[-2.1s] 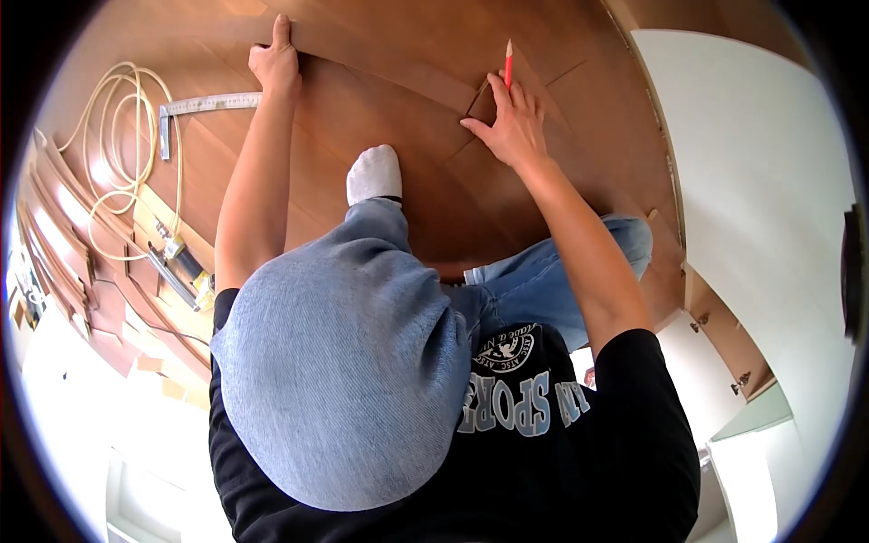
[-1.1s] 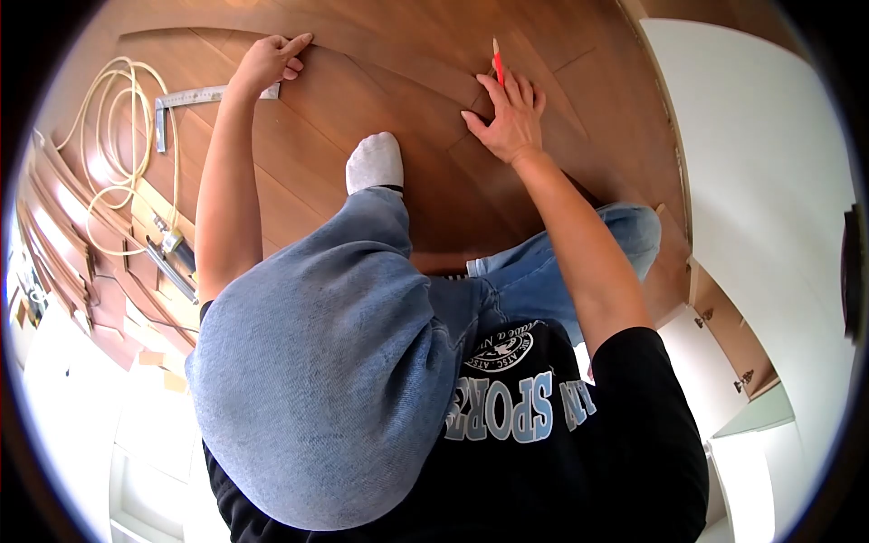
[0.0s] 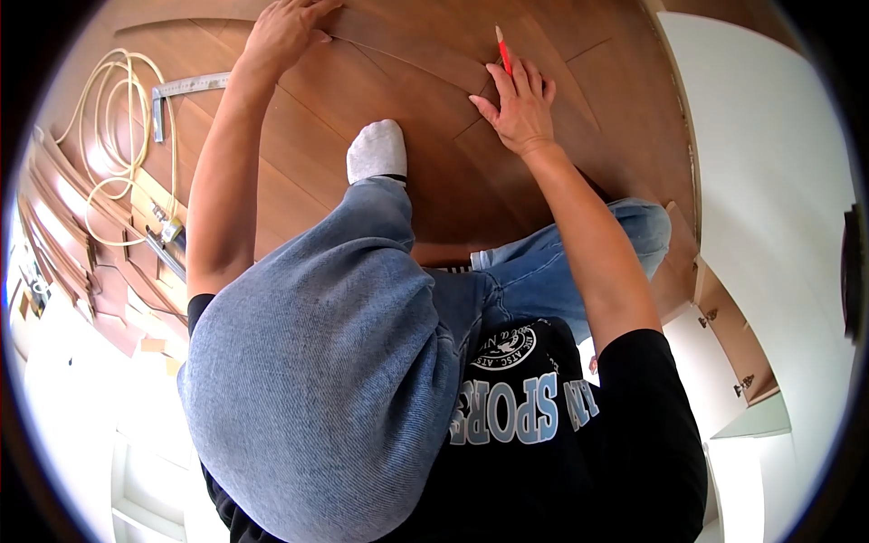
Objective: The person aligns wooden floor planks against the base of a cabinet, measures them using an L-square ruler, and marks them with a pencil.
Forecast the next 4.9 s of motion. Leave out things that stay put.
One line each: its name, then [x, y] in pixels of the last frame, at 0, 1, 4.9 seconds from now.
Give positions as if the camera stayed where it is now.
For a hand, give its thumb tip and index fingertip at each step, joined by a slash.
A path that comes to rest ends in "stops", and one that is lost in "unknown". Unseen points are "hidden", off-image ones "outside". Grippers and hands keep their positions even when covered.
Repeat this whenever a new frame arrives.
red pencil: [504, 52] [511, 49] [518, 65]
long narrow wooden floor plank: [330, 23] [333, 21] [288, 16]
left hand: [329, 40]/[341, 3] [331, 39]/[342, 3] [356, 99]/[334, 43]
right hand: [472, 98]/[490, 67] [476, 99]/[491, 62] [496, 80]/[491, 78]

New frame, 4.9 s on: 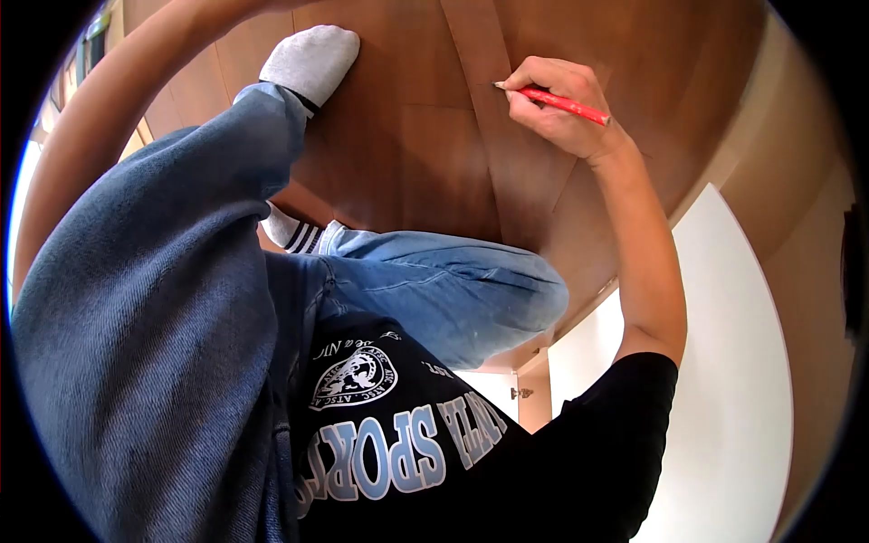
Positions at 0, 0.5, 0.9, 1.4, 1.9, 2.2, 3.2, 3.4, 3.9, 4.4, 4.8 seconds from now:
red pencil: [557, 103] [582, 123] [436, 303] [512, 327] [617, 237] [624, 219] stops
right hand: [518, 93]/[515, 87] [533, 96]/[537, 97] [422, 263]/[431, 246] [529, 298]/[545, 297] [625, 226]/[645, 219] [637, 208]/[655, 207] [631, 207]/[640, 205] stops

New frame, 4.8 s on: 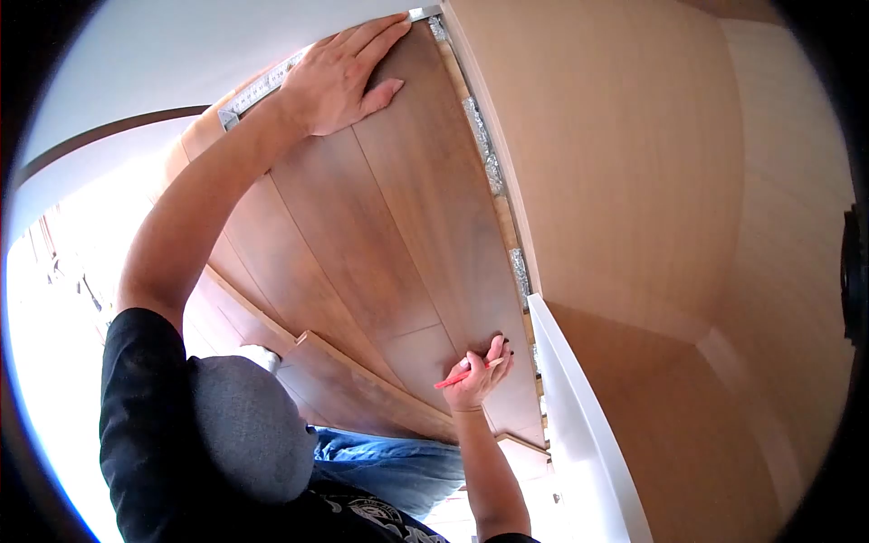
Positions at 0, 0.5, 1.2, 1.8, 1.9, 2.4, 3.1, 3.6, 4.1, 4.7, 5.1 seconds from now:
red pencil: [462, 376] [460, 375] [456, 369] [361, 485] [402, 487] [469, 445] [393, 246] [386, 104] [364, 58] [362, 54] [360, 50]
metal L-square ruler: [276, 79] [286, 71] [289, 70] [289, 70] [289, 70] [287, 76] [292, 73] stops
white cabinet door: [143, 81] [143, 81] hidden hidden hidden [646, 134] stops
right hand: [469, 355]/[473, 351] [469, 355]/[473, 352] [461, 360]/[469, 355] [336, 467]/[382, 466] [386, 475]/[436, 463] [482, 427]/[524, 397] [397, 190]/[413, 157] [385, 60]/[390, 54] [399, 60]/[403, 58] [395, 56]/[403, 60] [390, 52]/[402, 59]

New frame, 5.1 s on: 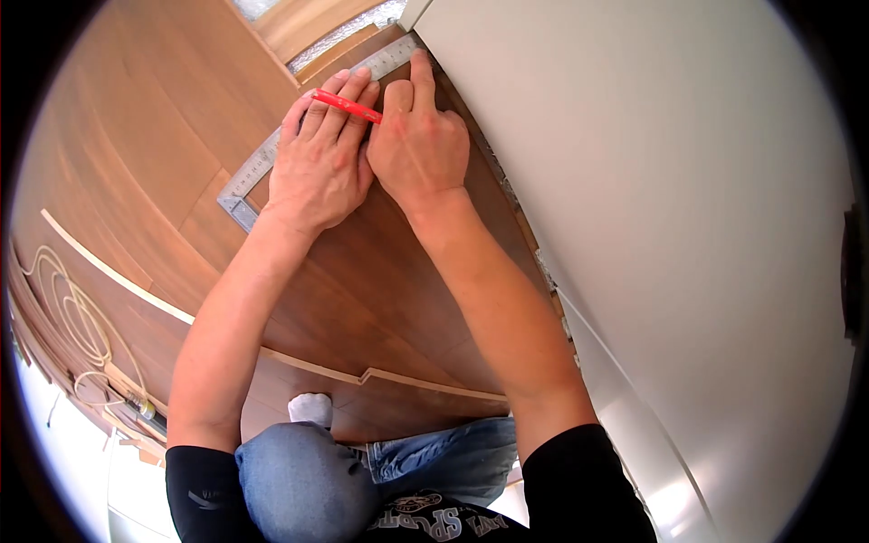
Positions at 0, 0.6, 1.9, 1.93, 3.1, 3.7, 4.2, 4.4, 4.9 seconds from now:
red pencil: [353, 107] [412, 212] [453, 271] [453, 271] [453, 269] [454, 268] [457, 265] [461, 258] [450, 289]
metal L-square ruler: [281, 138] [279, 142] [280, 140] [280, 140] hidden hidden [269, 148] [248, 173] [306, 168]
right hand: [387, 102]/[403, 110] [446, 194]/[434, 178] [472, 239]/[463, 224] [472, 239]/[463, 225] [479, 242]/[465, 226] [480, 242]/[465, 226] [476, 241]/[464, 226] [476, 241]/[464, 224] [440, 295]/[443, 273]

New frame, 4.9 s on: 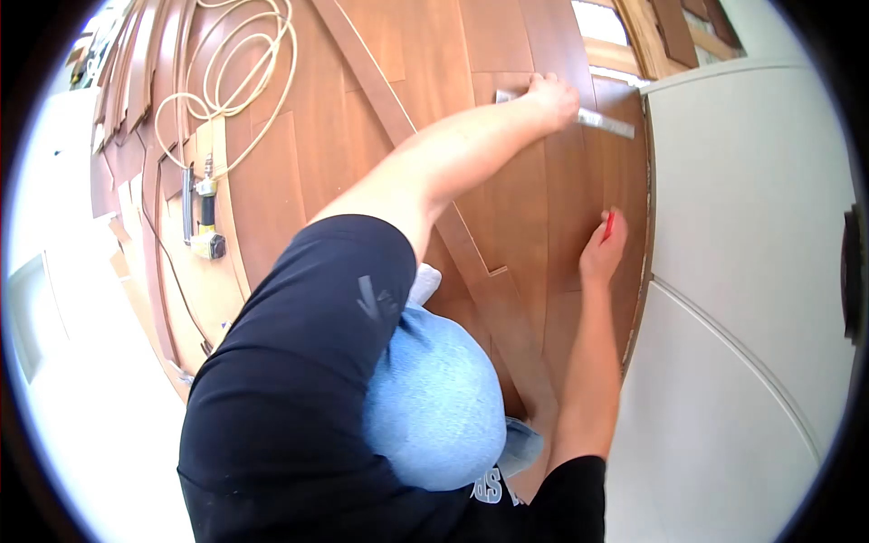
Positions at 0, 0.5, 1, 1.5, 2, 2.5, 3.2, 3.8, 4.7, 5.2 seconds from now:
red pencil: [610, 225] [539, 361] [473, 230] [364, 121] [370, 131] [371, 132] stops
metal L-square ruler: [570, 113] [499, 66] [310, 129] [317, 125] [326, 110] [334, 106] stops
left hand: [555, 117]/[560, 95] [491, 81]/[509, 53] [309, 145]/[316, 120] [315, 138]/[323, 113] [326, 125]/[330, 100] [349, 111]/[362, 86] [349, 117]/[362, 93] stops
right hand: [601, 227]/[611, 212] [530, 350]/[532, 339] [461, 226]/[463, 212] [375, 117]/[372, 114] [390, 120]/[383, 117] stops

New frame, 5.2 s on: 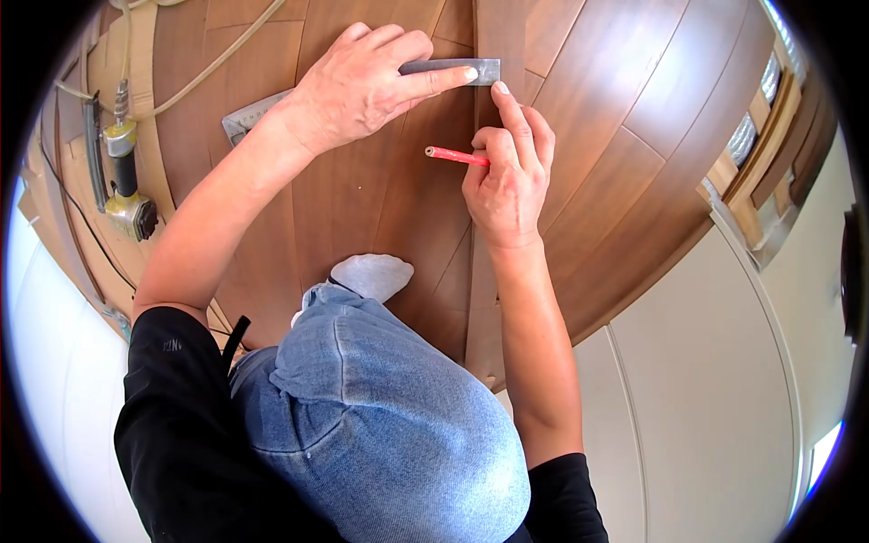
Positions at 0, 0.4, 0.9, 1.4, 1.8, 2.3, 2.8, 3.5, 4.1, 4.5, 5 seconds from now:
red pencil: [462, 156] [463, 157] [464, 156] [466, 156] [588, 165] [523, 133] [515, 133] [521, 136] [492, 389] [462, 413] [465, 406]
metal L-square ruler: [402, 68] [402, 68] [402, 69] [404, 69] [405, 69] [405, 69] [408, 69] [426, 74] [277, 272] [369, 378] [369, 378]
long narrow wooden floor plank: [501, 42] [501, 42] [501, 42] [501, 42] [501, 42] [501, 42] [501, 42] [501, 42] [501, 42] [475, 166] [467, 138]
left hand: [423, 88]/[472, 76] [422, 87]/[473, 75] [424, 87]/[474, 76] [419, 86]/[473, 75] [413, 85]/[476, 75] [417, 85]/[473, 74] [416, 86]/[472, 74] [425, 86]/[484, 76] [309, 161]/[334, 110] [458, 197]/[529, 201] [481, 164]/[534, 169]
right hand: [487, 146]/[482, 147] [487, 145]/[482, 146] [488, 144]/[483, 145] [490, 144]/[484, 141] [540, 113]/[536, 109] [498, 105]/[513, 90] [498, 107]/[511, 92] [508, 107]/[519, 93] [487, 379]/[507, 375] [466, 405]/[477, 405] [471, 403]/[479, 401]

